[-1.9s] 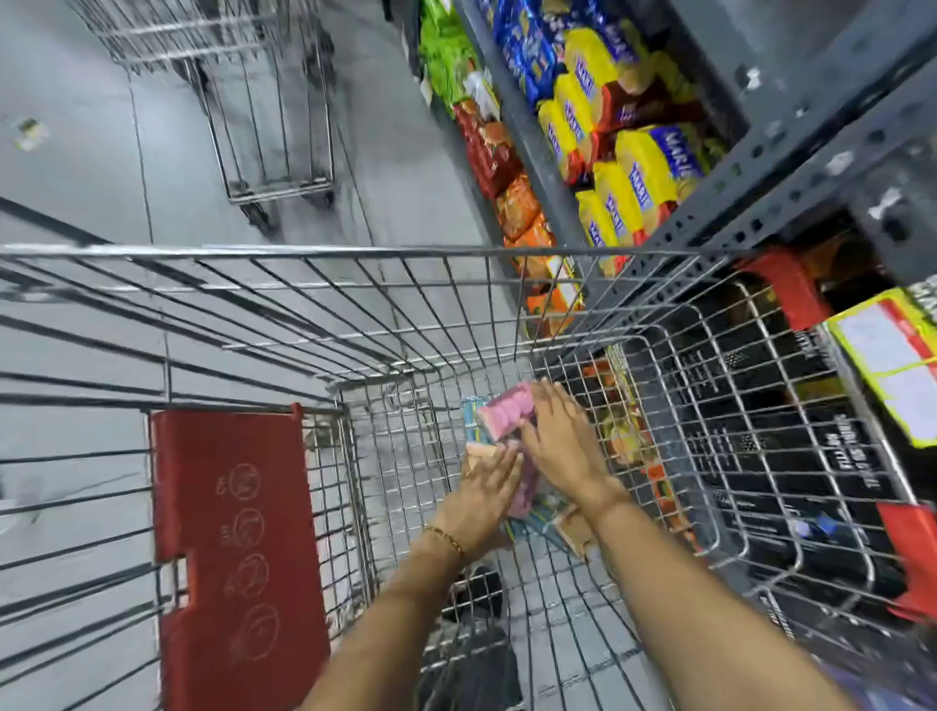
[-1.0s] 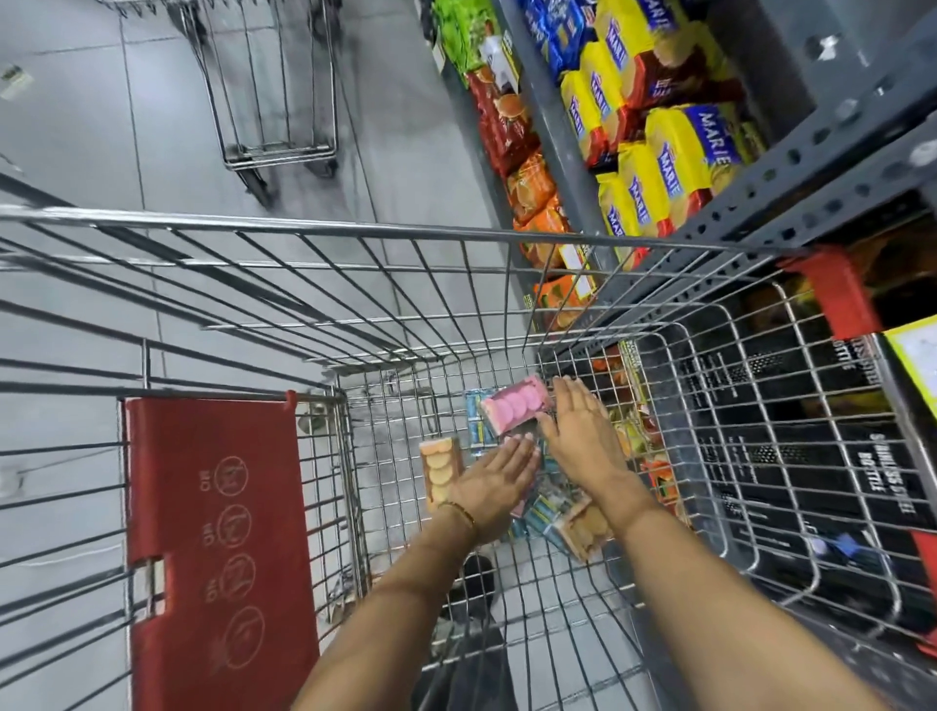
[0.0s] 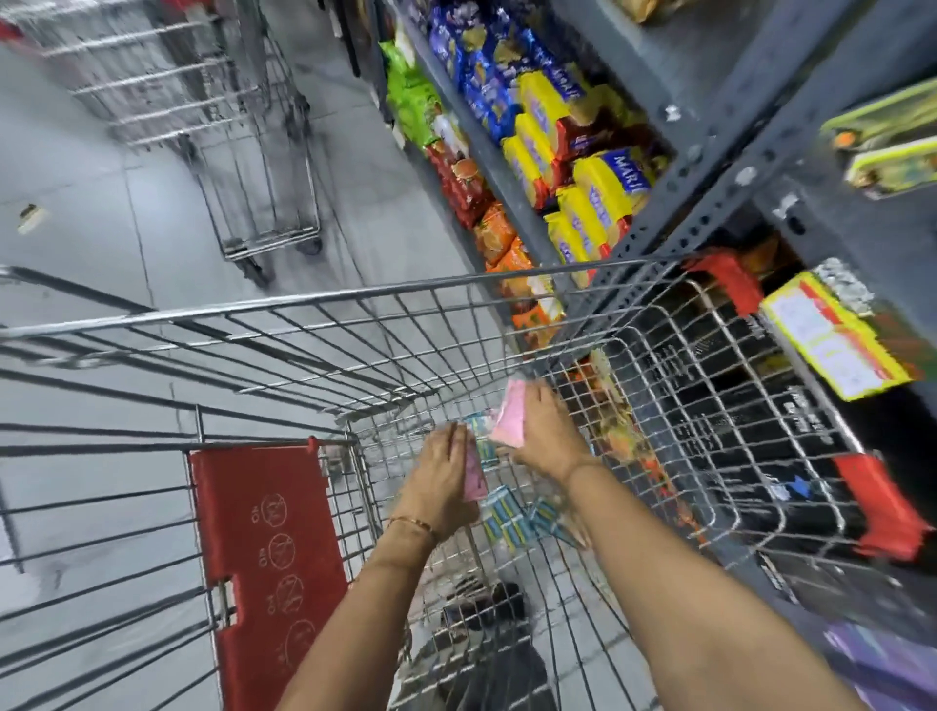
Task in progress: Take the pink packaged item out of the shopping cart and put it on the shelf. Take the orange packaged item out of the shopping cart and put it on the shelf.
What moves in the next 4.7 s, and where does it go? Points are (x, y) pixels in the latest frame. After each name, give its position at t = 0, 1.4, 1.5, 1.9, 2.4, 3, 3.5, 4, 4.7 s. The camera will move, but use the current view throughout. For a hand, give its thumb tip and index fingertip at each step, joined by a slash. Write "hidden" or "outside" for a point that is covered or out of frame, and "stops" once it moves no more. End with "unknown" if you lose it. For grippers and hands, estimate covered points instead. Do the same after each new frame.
pink eraser pack: (511, 413) outside outside outside outside hidden hidden hidden hidden
pink eraser pack: (473, 469) outside outside outside outside hidden hidden hidden outside
orange eraser pack: hidden hidden hidden hidden hidden hidden hidden (488, 494) outside
orange eraser pack: (575, 528) (575, 528) (575, 528) (575, 528) (575, 528) (575, 528) (611, 498) (783, 536) outside
left hand: (478, 493)/(460, 415) outside outside outside outside (611, 457)/(602, 362) (468, 535)/(451, 451) (494, 515)/(480, 430) outside
right hand: (499, 450)/(525, 377) outside outside outside outside (706, 462)/(690, 390) (560, 510)/(582, 470) (569, 501)/(603, 460) outside

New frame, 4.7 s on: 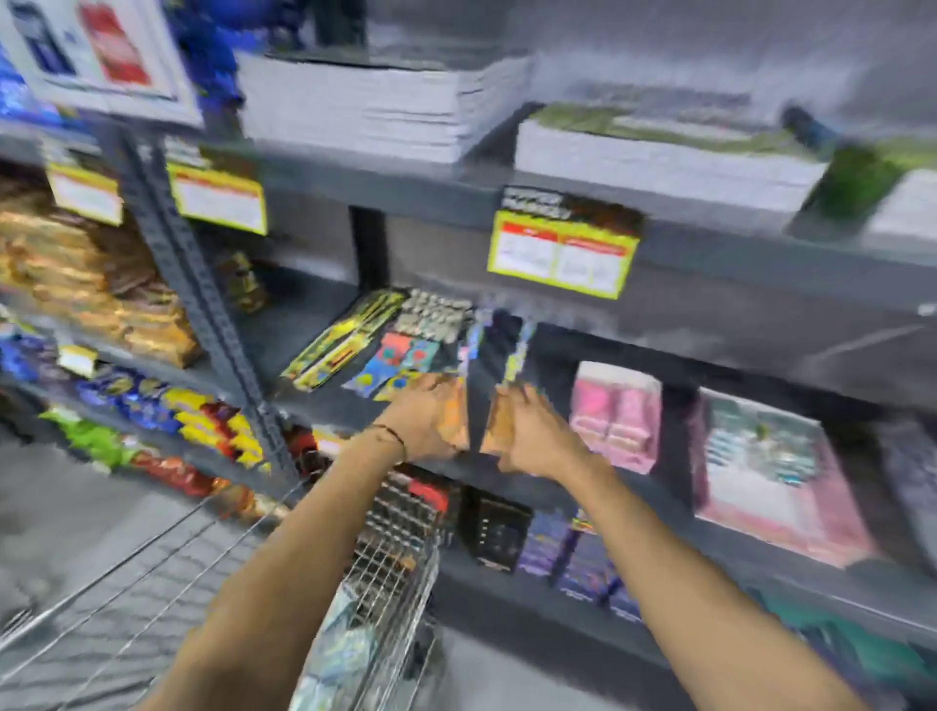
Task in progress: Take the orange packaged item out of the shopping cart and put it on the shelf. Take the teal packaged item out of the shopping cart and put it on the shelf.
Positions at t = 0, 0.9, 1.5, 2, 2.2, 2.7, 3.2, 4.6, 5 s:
orange eraser pack: (454, 412) (598, 399) hidden hidden hidden hidden hidden (592, 393) (592, 393)
orange eraser pack: (499, 421) (630, 405) hidden hidden hidden hidden hidden (635, 404) (635, 404)
teal striped pack: (261, 648) (261, 648) (261, 648) (261, 648) (261, 648) (268, 644) (297, 554) (762, 492) (752, 492)
teal striped pack: (326, 611) (326, 611) (326, 611) (326, 611) (304, 615) (303, 613) (317, 536) (806, 507) (793, 504)
left hand: (459, 452)/(456, 381) (596, 414)/(601, 354) (298, 551)/(255, 505) (286, 666)/(247, 631) (285, 663)/(250, 631) (279, 658)/(251, 621) (318, 577)/(294, 525) (735, 496)/(739, 467) (714, 476)/(730, 472)
right hand: (497, 468)/(504, 393) (635, 436)/(627, 382) (340, 514)/(315, 490) (322, 630)/(308, 608) (302, 627)/(306, 590) (331, 596)/(284, 593) (326, 553)/(318, 512) (810, 524)/(778, 492) (793, 517)/(781, 498)

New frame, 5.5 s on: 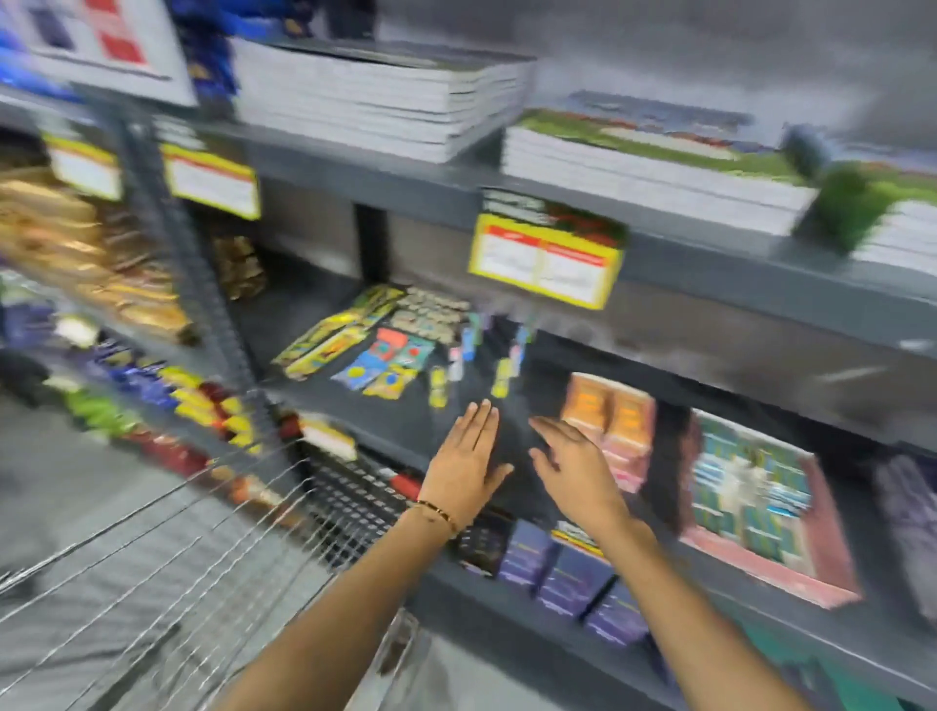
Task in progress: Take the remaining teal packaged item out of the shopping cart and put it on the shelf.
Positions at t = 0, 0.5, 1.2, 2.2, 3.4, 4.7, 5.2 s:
teal striped pack: (284, 693) (284, 693) (277, 679) (308, 513) (728, 518) stops
teal striped pack: (321, 648) (321, 648) (301, 632) (343, 501) (772, 536) (780, 534) (780, 534)
left hand: (509, 458)/(491, 404) (233, 643)/(204, 585) (265, 696)/(241, 646) (305, 536)/(300, 476) (708, 512)/(733, 493) (583, 407)/(572, 371) (568, 416)/(579, 406)
right hand: (533, 449)/(527, 418) (266, 592)/(286, 575) (286, 651)/(295, 585) (348, 514)/(342, 457) (784, 560)/(762, 513) (651, 453)/(640, 417) (644, 444)/(625, 417)

